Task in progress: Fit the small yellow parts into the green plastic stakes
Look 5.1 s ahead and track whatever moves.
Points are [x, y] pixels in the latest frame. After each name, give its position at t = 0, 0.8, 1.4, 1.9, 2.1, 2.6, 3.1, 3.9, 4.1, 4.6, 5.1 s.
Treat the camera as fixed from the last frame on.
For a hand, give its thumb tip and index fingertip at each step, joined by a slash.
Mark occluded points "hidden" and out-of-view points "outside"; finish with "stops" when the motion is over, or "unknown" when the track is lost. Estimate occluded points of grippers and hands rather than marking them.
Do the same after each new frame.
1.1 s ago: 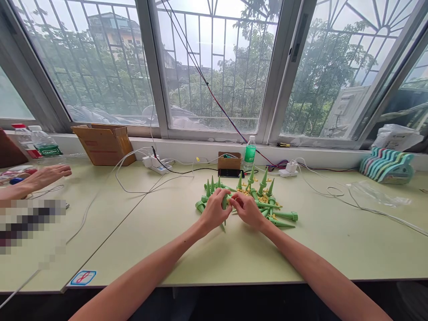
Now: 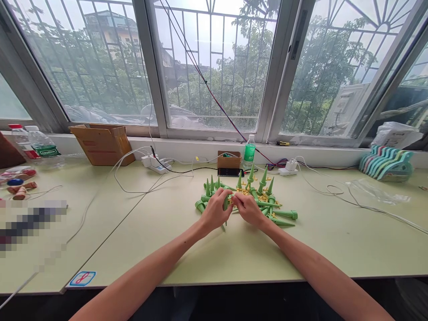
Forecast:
green plastic stake: [226, 206] [226, 206] [228, 206] [228, 198] [228, 195] [229, 195] [229, 196] [230, 197] [230, 196] [238, 199] [246, 200]
small yellow valve part: [231, 199] [231, 200] [231, 197] hidden hidden hidden hidden hidden hidden [240, 189] hidden
left hand: [232, 203]/[235, 196] [233, 205]/[236, 196] [236, 203]/[234, 196] [225, 188]/[222, 185] [225, 188]/[221, 184] [226, 186]/[222, 187] [224, 187]/[224, 189] [224, 188]/[225, 194] [224, 188]/[227, 195] [234, 196]/[234, 201] [238, 207]/[239, 208]
right hand: [233, 197]/[238, 207] [233, 197]/[240, 209] [234, 194]/[240, 206] [231, 202]/[232, 202] [228, 203]/[231, 201] [233, 197]/[234, 200] [232, 200]/[233, 204] [233, 198]/[233, 201] [236, 195]/[236, 197] [243, 185]/[243, 192] [246, 185]/[249, 196]

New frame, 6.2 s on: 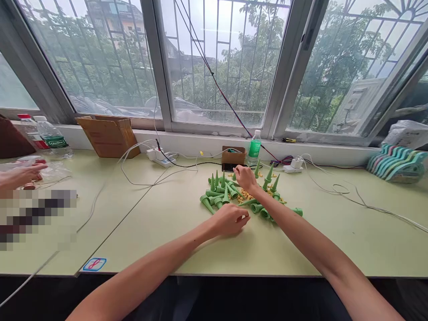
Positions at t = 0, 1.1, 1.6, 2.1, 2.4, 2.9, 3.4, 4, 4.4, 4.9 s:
green plastic stake: [226, 193] [226, 193] [226, 193] [226, 193] [234, 196] [235, 192] [230, 185] stops
left hand: [247, 218]/[245, 225] [249, 220]/[245, 227] [249, 220]/[244, 228] [244, 209]/[241, 216] [237, 201]/[239, 195] [238, 198]/[234, 201] [238, 191]/[228, 200] [244, 194]/[230, 201] [243, 194]/[231, 201] [240, 190]/[229, 199]
right hand: [234, 169]/[236, 174] [234, 173]/[233, 170] [236, 192]/[231, 182] [242, 187]/[236, 179] [242, 197]/[237, 186] [244, 183]/[245, 187] [242, 188]/[241, 191] [245, 191]/[243, 195] [245, 192]/[244, 196] [246, 190]/[238, 190]

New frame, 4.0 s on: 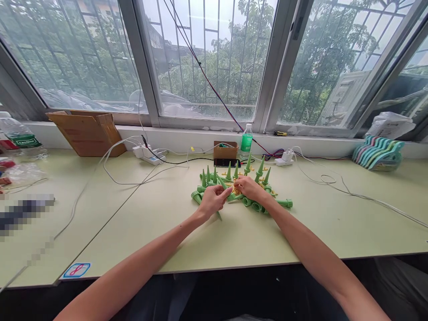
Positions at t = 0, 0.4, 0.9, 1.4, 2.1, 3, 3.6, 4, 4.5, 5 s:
green plastic stake: [222, 183] [222, 183] [221, 182] [221, 181] [221, 181] [221, 181] [217, 178] stops
left hand: [235, 189]/[222, 197] [234, 189]/[223, 197] [231, 185]/[221, 195] [230, 185]/[220, 196] [231, 185]/[221, 197] [230, 185]/[220, 196] [224, 180]/[215, 192] [219, 176]/[215, 185] [220, 176]/[216, 186] [222, 178]/[213, 188]
right hand: [237, 186]/[236, 191] [237, 187]/[237, 191] [238, 185]/[231, 185] [237, 187]/[231, 189] [236, 188]/[231, 189] [235, 187]/[233, 187] [231, 185]/[228, 180] [229, 187]/[224, 182] [227, 187]/[221, 186] [227, 186]/[222, 186]

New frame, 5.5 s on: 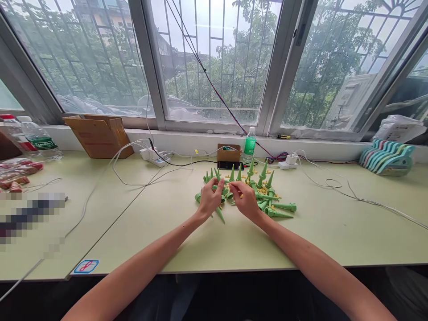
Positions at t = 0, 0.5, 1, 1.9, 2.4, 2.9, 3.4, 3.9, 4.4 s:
green plastic stake: [218, 179] [220, 179] [221, 180] [219, 180] [221, 180] [222, 180] [224, 185] [226, 186] [231, 190]
left hand: [225, 180]/[220, 189] [228, 185]/[224, 188] [229, 187]/[225, 187] [228, 183]/[225, 185] [227, 183]/[224, 189] [228, 183]/[226, 188] [229, 185]/[230, 189] [220, 177]/[222, 182] [230, 184]/[228, 183]
right hand: [232, 187]/[227, 187] [232, 186]/[228, 187] [232, 186]/[228, 188] [231, 186]/[229, 187] [231, 186]/[232, 193] [231, 185]/[236, 194] [234, 185]/[240, 195] [237, 182]/[239, 191] [236, 183]/[237, 190]

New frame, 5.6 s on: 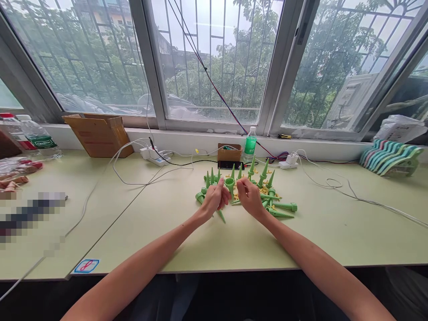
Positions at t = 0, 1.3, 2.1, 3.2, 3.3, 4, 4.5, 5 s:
left hand: [224, 178]/[229, 200] [234, 189]/[233, 188] [231, 191]/[234, 189] [231, 181]/[229, 183] [233, 183]/[230, 185] [235, 191]/[233, 181] [235, 192]/[236, 181] [227, 180]/[227, 192]

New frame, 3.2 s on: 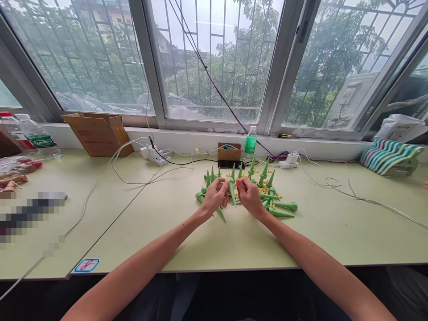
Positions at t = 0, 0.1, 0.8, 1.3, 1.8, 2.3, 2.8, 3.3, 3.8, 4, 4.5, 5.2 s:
green plastic stake: [232, 191] [232, 193] [231, 188] [232, 186] [233, 183] [231, 189] [228, 180] [230, 182] [232, 182] [232, 185] [233, 194] [232, 190]
left hand: [231, 181]/[229, 183] [233, 182]/[230, 184] [235, 190]/[233, 180] [235, 191]/[236, 181] [227, 179]/[228, 192] [232, 182]/[231, 191] [236, 190]/[231, 189] [234, 189]/[235, 186] [233, 185]/[228, 180] [230, 180]/[228, 183] [235, 186]/[229, 185] [236, 185]/[228, 178]

